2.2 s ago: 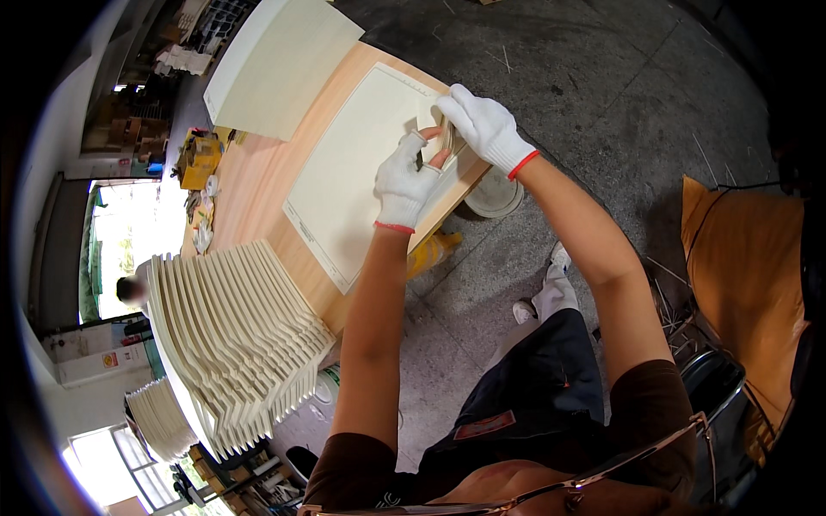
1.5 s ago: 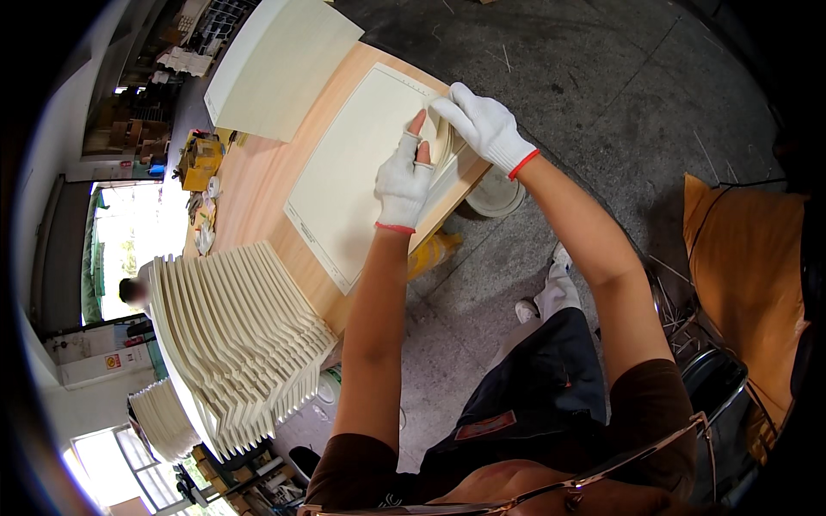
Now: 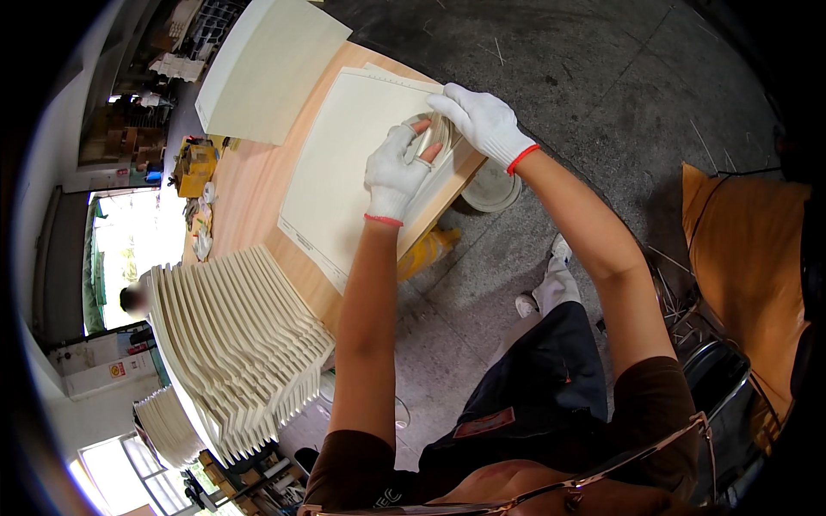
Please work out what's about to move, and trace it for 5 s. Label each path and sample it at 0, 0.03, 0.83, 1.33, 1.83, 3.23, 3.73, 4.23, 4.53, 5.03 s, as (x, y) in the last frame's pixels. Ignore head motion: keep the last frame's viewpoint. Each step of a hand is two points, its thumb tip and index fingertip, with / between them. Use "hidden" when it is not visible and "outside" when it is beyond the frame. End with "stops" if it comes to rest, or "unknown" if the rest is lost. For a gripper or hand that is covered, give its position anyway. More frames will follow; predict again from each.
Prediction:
left hand: (431, 147)/(423, 124) (431, 146)/(423, 124) (433, 145)/(427, 124) (432, 144)/(434, 123) (438, 147)/(437, 122) (434, 149)/(431, 129) (430, 146)/(431, 127) (429, 148)/(429, 126) (430, 146)/(436, 127) (436, 150)/(440, 129)

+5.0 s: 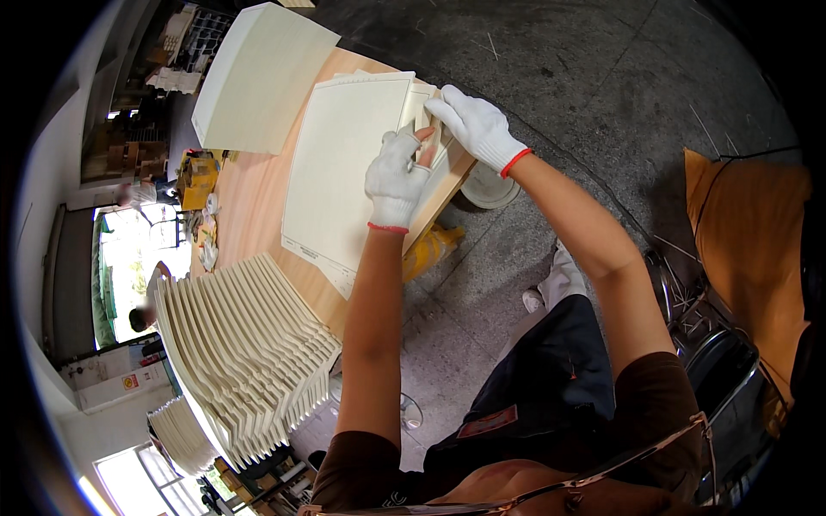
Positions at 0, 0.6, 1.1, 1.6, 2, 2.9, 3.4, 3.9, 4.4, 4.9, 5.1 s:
fanned batch of white printed sheets: (346, 174) (345, 174) (347, 183) (402, 250) (149, 406) (189, 392) stops
thin stack of white printed sheets: hidden hidden hidden (266, 327) (266, 327) (266, 327) (358, 186) (373, 133) (404, 125) (389, 128) (361, 128)
left hand: (428, 151)/(430, 130) (425, 154)/(426, 128) (394, 272)/(404, 255) (412, 338)/(400, 318) (225, 453)/(212, 442) (307, 433)/(291, 410) (364, 263)/(365, 261) (393, 232)/(384, 230) (397, 262)/(432, 237) (368, 231)/(381, 214) (326, 237)/(340, 219)
right hand: (431, 107)/(446, 105) (439, 97)/(447, 101) (421, 157)/(418, 155) (531, 175)/(517, 161) (195, 430)/(200, 408) (271, 248)/(283, 238) (432, 107)/(460, 73) (443, 57)/(451, 70) (428, 38)/(445, 56) (454, 56)/(460, 70) (443, 42)/(447, 52)

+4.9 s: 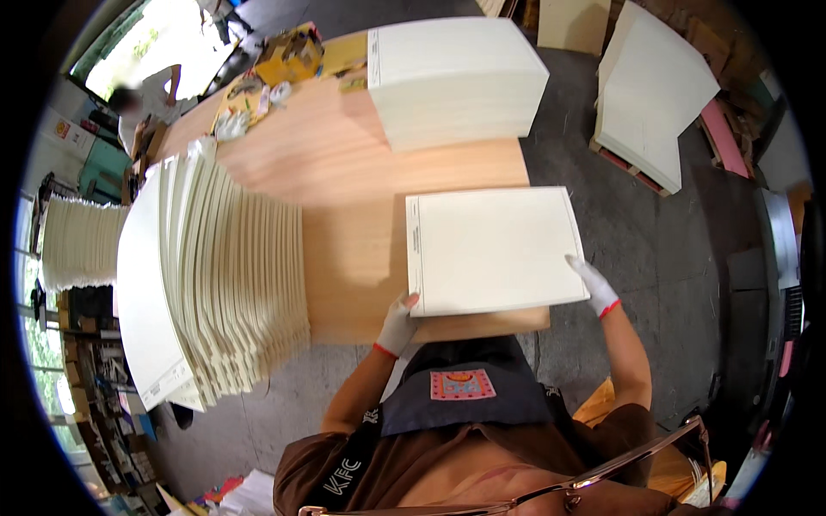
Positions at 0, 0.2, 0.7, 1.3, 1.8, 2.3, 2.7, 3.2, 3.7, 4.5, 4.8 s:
thin stack of white printed sheets: (494, 249) (490, 243) (453, 19) (450, 51) (449, 56) (455, 66) hidden hidden hidden hidden hidden
tall squared stack of white sheets: (456, 83) (456, 83) (456, 83) (456, 83) (456, 83) (456, 83) (450, 98) (453, 126) (451, 219) (471, 259) (471, 259)
left hand: (414, 294)/(423, 283) (399, 287)/(405, 269) (338, 65)/(349, 60) (348, 73)/(357, 77) (349, 73)/(358, 76) (319, 70)/(320, 66) (338, 116)/(339, 117) (324, 168)/(327, 168) (337, 228)/(345, 222) (318, 405)/(310, 376) (534, 307)/(553, 287)
right hand: (572, 258)/(559, 255) (583, 258)/(571, 248) (567, 31)/(555, 37) (528, 34)/(521, 44) (531, 34)/(528, 48) (548, 57)/(537, 70) (509, 48)/(502, 59) (558, 116)/(552, 121) unknown

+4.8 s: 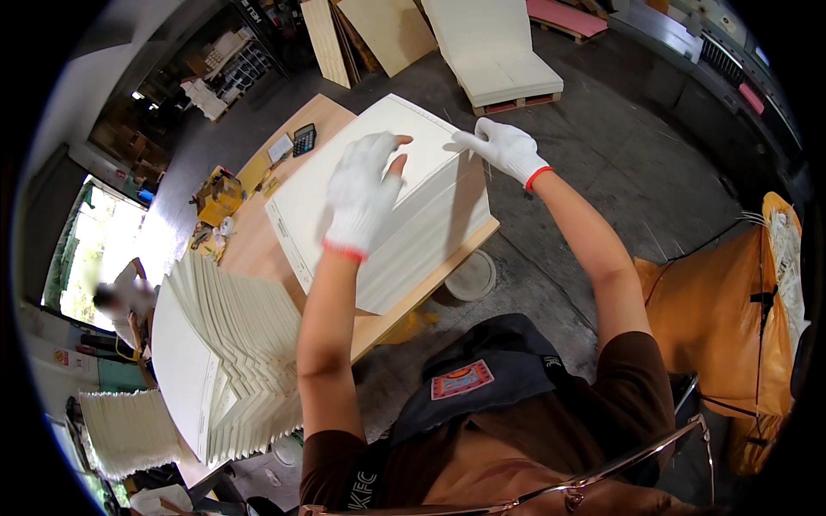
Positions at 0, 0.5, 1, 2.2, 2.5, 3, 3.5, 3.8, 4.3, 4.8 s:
left hand: (396, 166)/(398, 149) (408, 155)/(411, 142) (429, 157)/(421, 138) (423, 149)/(423, 133) (432, 155)/(424, 141) (422, 149)/(424, 137) (430, 160)/(426, 139) (431, 165)/(437, 129) (428, 143)/(420, 124) (432, 155)/(427, 138)
right hand: (454, 139)/(484, 146) (431, 122)/(451, 122) (442, 105)/(444, 123) (443, 107)/(448, 121) (446, 106)/(448, 119) (443, 108)/(448, 120) (446, 109)/(446, 120) (461, 108)/(471, 118) (448, 139)/(465, 133) (444, 113)/(450, 124)

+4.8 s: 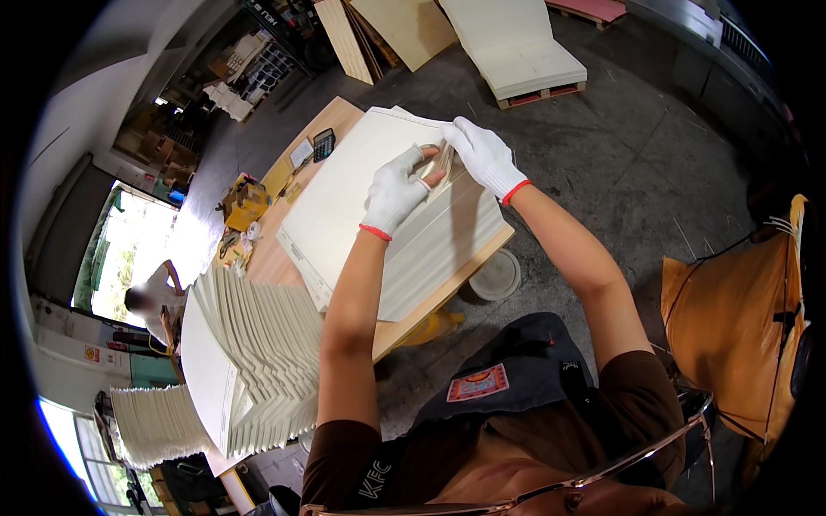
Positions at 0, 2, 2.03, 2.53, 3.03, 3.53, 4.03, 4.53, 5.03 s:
right hand: (446, 127)/(456, 136) (452, 128)/(459, 135) (452, 128)/(459, 135) (458, 153)/(465, 144) (454, 131)/(463, 147) (471, 144)/(490, 149) (448, 149)/(459, 142) (451, 131)/(453, 140) (452, 133)/(458, 138)

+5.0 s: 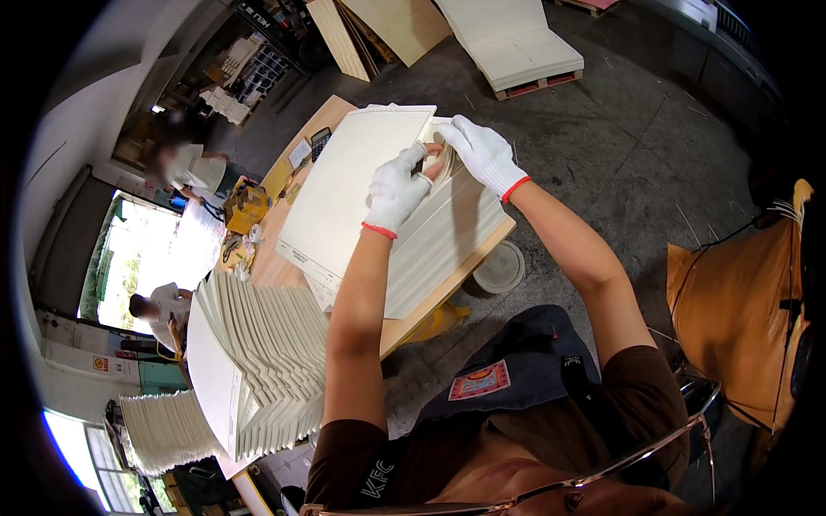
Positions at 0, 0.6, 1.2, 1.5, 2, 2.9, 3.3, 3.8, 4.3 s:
fanned batch of white printed sheets: (347, 190) (349, 190) (346, 190) (347, 191) (347, 196) (415, 238) (243, 314) (203, 376) (207, 375)
left hand: (439, 168)/(436, 148) (440, 168)/(437, 151) (435, 165)/(437, 148) (442, 175)/(439, 151) (437, 171)/(447, 149) (390, 306)/(394, 289) (277, 397)/(261, 384) (219, 403)/(220, 396) (266, 451)/(256, 430)
right hand: (444, 128)/(451, 133) (447, 125)/(456, 135) (447, 125)/(453, 133) (449, 125)/(455, 135) (470, 107)/(466, 113) (531, 163)/(520, 164) (311, 191)/(302, 197) (227, 359)/(239, 362) (295, 366)/(298, 369)

